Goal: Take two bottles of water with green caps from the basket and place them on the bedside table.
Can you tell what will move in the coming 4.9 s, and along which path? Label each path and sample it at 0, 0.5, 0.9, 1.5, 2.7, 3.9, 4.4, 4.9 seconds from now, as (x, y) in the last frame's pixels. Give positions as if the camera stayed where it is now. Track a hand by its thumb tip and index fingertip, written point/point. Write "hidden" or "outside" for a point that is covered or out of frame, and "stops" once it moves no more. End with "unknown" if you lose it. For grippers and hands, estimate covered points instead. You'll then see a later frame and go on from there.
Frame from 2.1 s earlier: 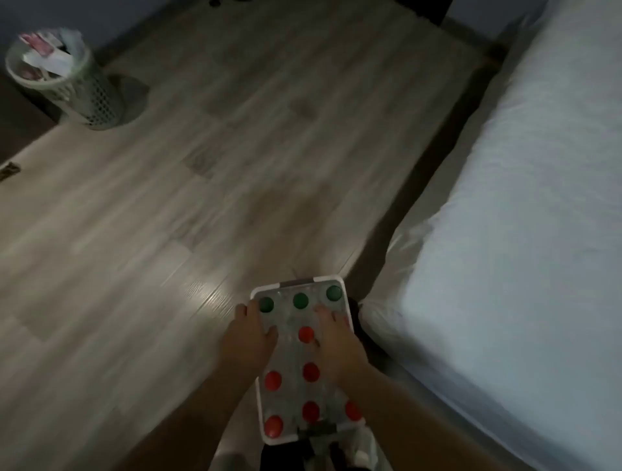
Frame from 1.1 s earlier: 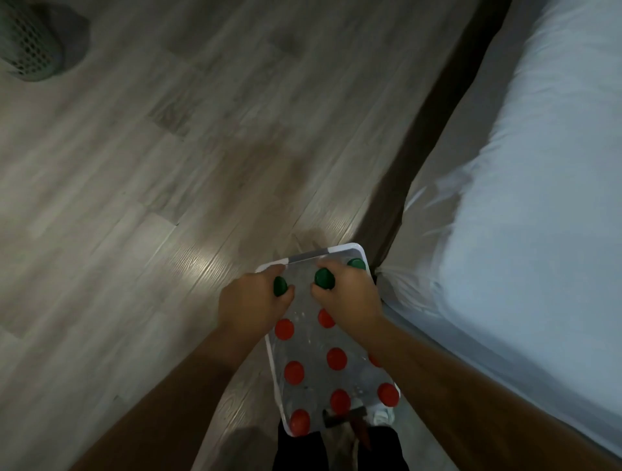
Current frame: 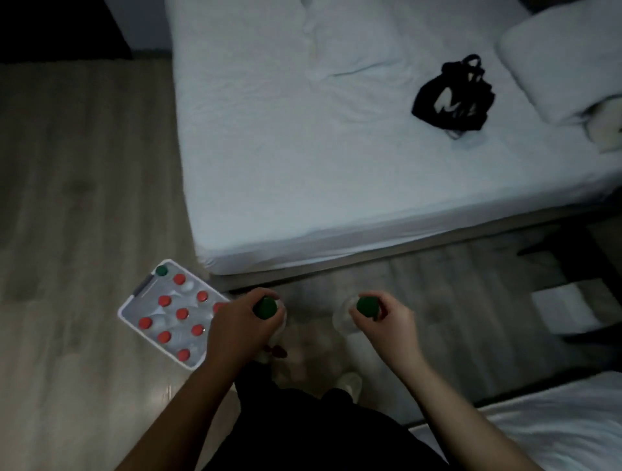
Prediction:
green-capped water bottle: (271, 312) (476, 321) (557, 276) outside outside outside outside outside
green-capped water bottle: (354, 314) (548, 379) outside outside outside outside outside outside
left hand: (284, 308)/(280, 297) (511, 327)/(498, 317) (589, 288)/(594, 280) outside outside outside outside outside
right hand: (351, 314)/(358, 302) (554, 367)/(567, 362) outside outside outside outside outside outside

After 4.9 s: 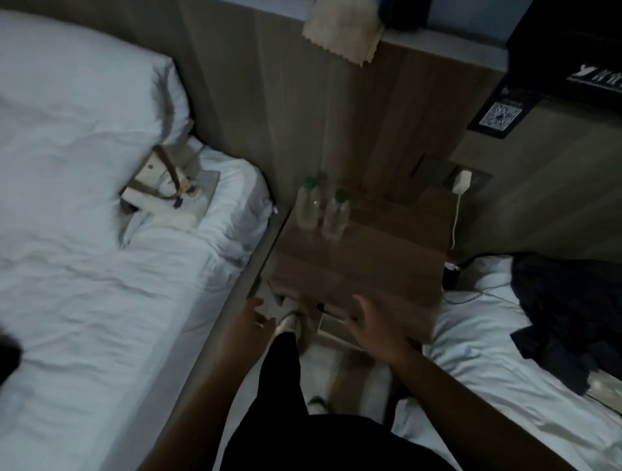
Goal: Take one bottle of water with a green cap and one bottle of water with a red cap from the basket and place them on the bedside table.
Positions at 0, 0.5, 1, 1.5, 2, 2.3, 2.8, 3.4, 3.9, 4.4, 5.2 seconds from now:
left hand: (273, 317)/(263, 302) outside outside unknown
right hand: (343, 317)/(352, 294) (300, 432)/(299, 397) outside outside outside unknown

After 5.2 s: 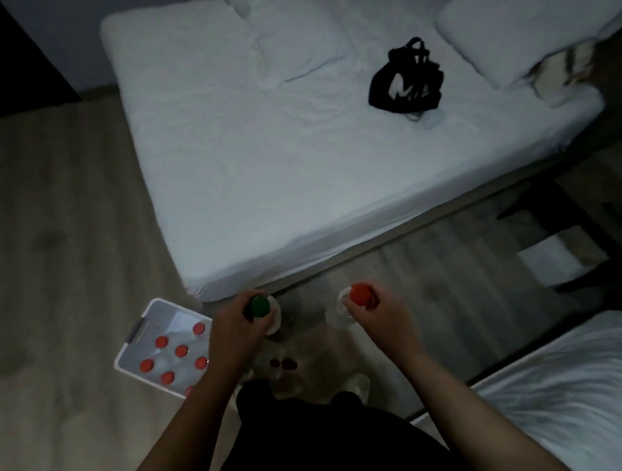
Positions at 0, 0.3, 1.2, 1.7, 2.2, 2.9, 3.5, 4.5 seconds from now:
green-capped water bottle: (265, 312) (363, 307) (500, 210) (540, 195) (617, 190) outside outside outside
red-capped water bottle: (350, 303) (477, 316) outside outside outside outside outside outside
left hand: (275, 310)/(269, 297) (389, 309)/(394, 296) (553, 194)/(555, 181) (607, 172)/(608, 161) outside outside outside outside
right hand: (344, 302)/(351, 292) (473, 312)/(481, 305) outside outside outside outside outside outside

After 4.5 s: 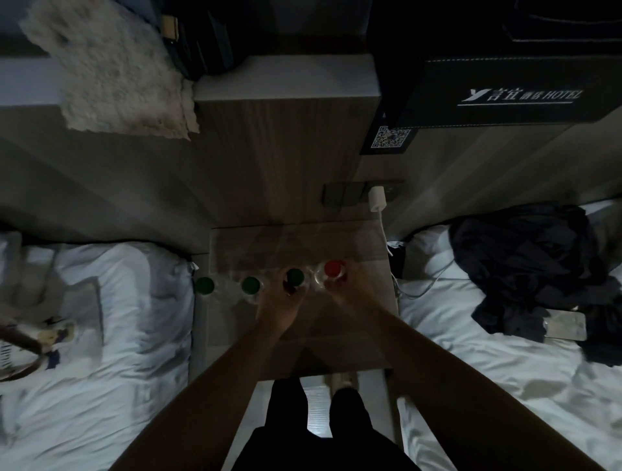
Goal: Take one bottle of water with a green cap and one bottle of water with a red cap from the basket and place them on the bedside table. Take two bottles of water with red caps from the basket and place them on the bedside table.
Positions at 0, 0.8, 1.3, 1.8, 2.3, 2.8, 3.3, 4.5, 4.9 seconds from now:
left hand: (308, 285)/(302, 270) outside/(309, 468) outside outside outside outside unknown
right hand: (319, 281)/(327, 273) (383, 407)/(371, 379) outside outside outside outside unknown

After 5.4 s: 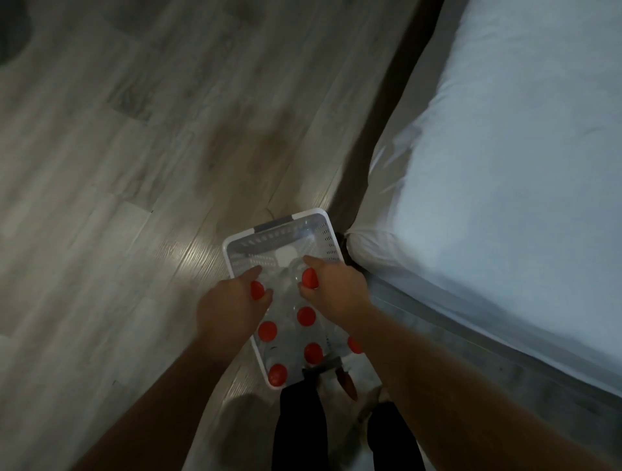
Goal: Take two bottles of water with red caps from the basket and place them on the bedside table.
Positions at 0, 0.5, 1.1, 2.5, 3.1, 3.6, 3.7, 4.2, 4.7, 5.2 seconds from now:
red-capped water bottle: (259, 289) (313, 397) outside outside outside outside outside outside outside outside
red-capped water bottle: (306, 277) (414, 378) outside outside outside outside outside outside outside outside
left hand: (272, 282)/(269, 277) (350, 420)/(335, 363) unknown
right hand: (298, 280)/(303, 255) (427, 409)/(431, 363) outside unknown

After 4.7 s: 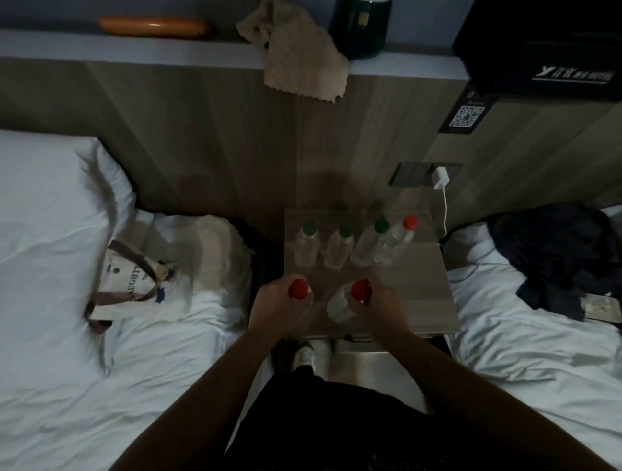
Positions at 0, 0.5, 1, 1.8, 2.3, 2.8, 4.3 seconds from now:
red-capped water bottle: (300, 296) (302, 270) (305, 268) (306, 273) (306, 273) (306, 273) hidden
red-capped water bottle: (347, 300) (341, 270) (343, 271) (345, 274) (345, 274) (345, 274) hidden
left hand: (312, 294)/(305, 284) (313, 268)/(309, 261) (317, 267)/(312, 256) (322, 336)/(309, 330) (388, 457)/(368, 446) outside unknown
right hand: (345, 295)/(358, 284) (337, 261)/(351, 255) (338, 265)/(350, 258) (372, 312)/(374, 307) (408, 392)/(399, 379) outside unknown

